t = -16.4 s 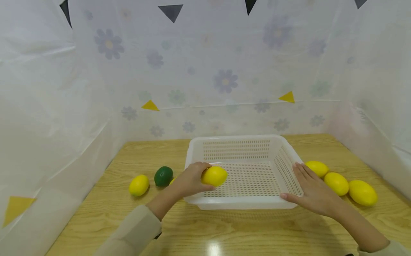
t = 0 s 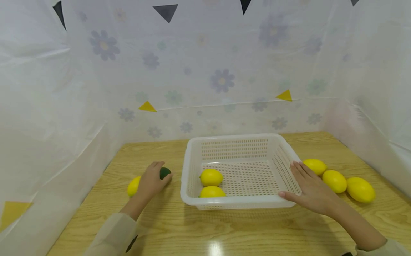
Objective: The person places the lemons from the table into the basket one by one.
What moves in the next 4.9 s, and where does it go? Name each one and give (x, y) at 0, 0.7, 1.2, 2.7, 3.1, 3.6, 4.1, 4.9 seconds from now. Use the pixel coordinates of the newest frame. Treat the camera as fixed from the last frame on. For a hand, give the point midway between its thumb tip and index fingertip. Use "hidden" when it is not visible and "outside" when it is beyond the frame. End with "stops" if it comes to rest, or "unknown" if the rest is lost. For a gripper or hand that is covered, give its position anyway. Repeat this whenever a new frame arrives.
dark green lime: (164, 174) (163, 176) (164, 175) (166, 168) (167, 165) (169, 160) (172, 155) (178, 148)
left hand: (170, 168) (165, 175) (165, 177) (167, 170) (169, 166) (171, 161) (174, 156) (180, 150)

